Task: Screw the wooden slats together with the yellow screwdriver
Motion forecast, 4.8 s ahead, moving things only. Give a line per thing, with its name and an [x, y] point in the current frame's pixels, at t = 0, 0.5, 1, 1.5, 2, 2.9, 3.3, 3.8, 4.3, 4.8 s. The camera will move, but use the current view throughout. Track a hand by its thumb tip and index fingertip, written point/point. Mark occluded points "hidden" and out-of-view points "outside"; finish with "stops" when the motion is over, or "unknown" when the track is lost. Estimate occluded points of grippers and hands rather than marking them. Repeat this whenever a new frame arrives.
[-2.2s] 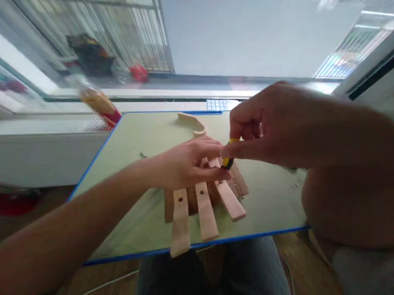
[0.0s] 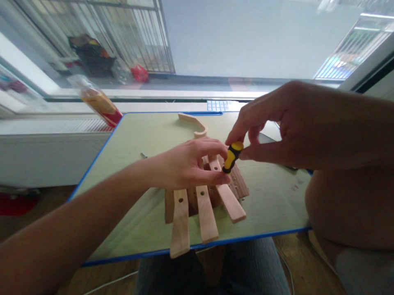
left hand: [233, 181]/[230, 170] [234, 181]/[231, 169] [238, 178]/[224, 171] [238, 175]/[227, 173] [236, 175]/[233, 166] [235, 175]/[234, 169] [234, 173]/[226, 168] [235, 174]/[235, 163] [235, 172]/[236, 162] [233, 170]/[236, 165]
right hand: [251, 146]/[237, 157] [246, 152]/[247, 157] [225, 153]/[267, 151] [224, 152]/[270, 149] [219, 152]/[267, 148] [247, 148]/[245, 151] [232, 149]/[256, 151] [225, 147]/[269, 150] [218, 147]/[270, 148] [239, 146]/[238, 150]

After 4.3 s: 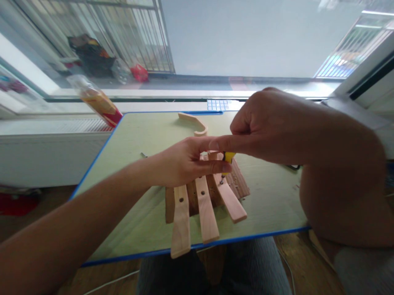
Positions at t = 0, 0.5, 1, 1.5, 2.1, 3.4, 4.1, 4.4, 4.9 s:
left hand: [231, 172]/[233, 162] [229, 170]/[232, 164] [228, 171]/[230, 168] [230, 170]/[225, 163] [230, 169]/[225, 162] [229, 173]/[230, 165] [229, 172]/[222, 164] [230, 170]/[224, 162] [227, 169]/[225, 166]
right hand: [214, 147]/[264, 147] [233, 146]/[233, 149] [243, 146]/[232, 155] [232, 146]/[242, 150] [222, 149]/[252, 149] [229, 152]/[234, 153] [218, 153]/[246, 149] [213, 150]/[245, 147] [231, 149]/[221, 151]

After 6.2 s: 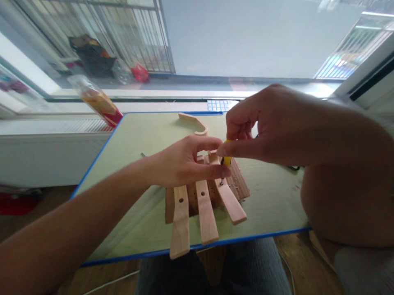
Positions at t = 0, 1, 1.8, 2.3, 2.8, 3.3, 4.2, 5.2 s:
left hand: [228, 174]/[222, 168] [228, 170]/[230, 160] [229, 172]/[225, 167] stops
right hand: [222, 150]/[241, 152] [236, 148]/[225, 153] [230, 150]/[241, 151] [221, 152]/[244, 151] [235, 152]/[230, 157] [230, 152]/[240, 152] [214, 153]/[257, 148] [236, 150]/[235, 154]

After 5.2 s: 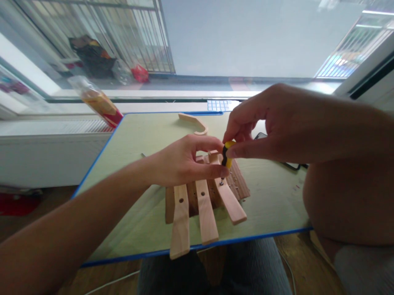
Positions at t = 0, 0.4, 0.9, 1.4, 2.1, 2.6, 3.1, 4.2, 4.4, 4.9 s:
right hand: [237, 150]/[237, 154] [226, 150]/[243, 150] [223, 152]/[242, 150] [239, 151]/[232, 151] [224, 158]/[240, 152] [236, 152]/[236, 156] [227, 164]/[237, 155] [231, 165]/[234, 156] [244, 155]/[229, 160] [238, 157]/[247, 159]

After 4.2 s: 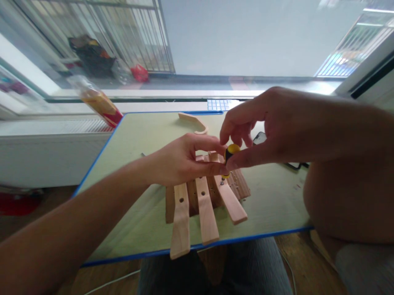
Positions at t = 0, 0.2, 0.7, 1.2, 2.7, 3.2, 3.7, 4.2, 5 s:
yellow and black screwdriver: [229, 158] [229, 158] [229, 159] [228, 166] [231, 166] [228, 160] stops
right hand: [230, 165]/[233, 156] [243, 155]/[228, 160] [237, 157]/[246, 159] [218, 159]/[249, 154] [217, 159]/[257, 152] [240, 154]/[231, 159] [225, 161]/[248, 156] [242, 156]/[229, 161] [243, 155]/[229, 159]

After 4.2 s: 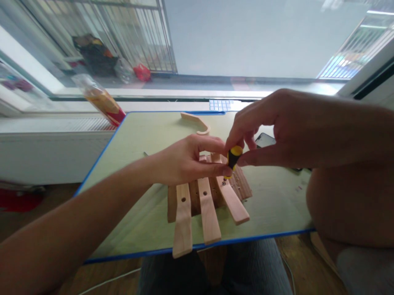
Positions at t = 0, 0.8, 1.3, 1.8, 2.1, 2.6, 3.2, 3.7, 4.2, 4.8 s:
yellow and black screwdriver: [232, 161] [233, 161] [234, 161] [232, 161] [231, 161] [233, 162] [232, 167] [232, 161] [234, 169] [232, 161]
left hand: [233, 175]/[237, 169] [233, 173]/[236, 169] [235, 173]/[234, 166] [232, 173]/[236, 169] [230, 174]/[229, 172] [233, 177]/[234, 168] [235, 176]/[233, 172] [233, 176]/[233, 170] [234, 176]/[237, 169] [232, 177]/[231, 173]
right hand: [247, 156]/[234, 161] [248, 156]/[233, 160] [236, 158]/[256, 158] [235, 162]/[232, 154] [241, 155]/[234, 158] [236, 160]/[253, 159] [227, 157]/[263, 155] [249, 158]/[250, 164] [230, 162]/[264, 156] [247, 155]/[250, 162]

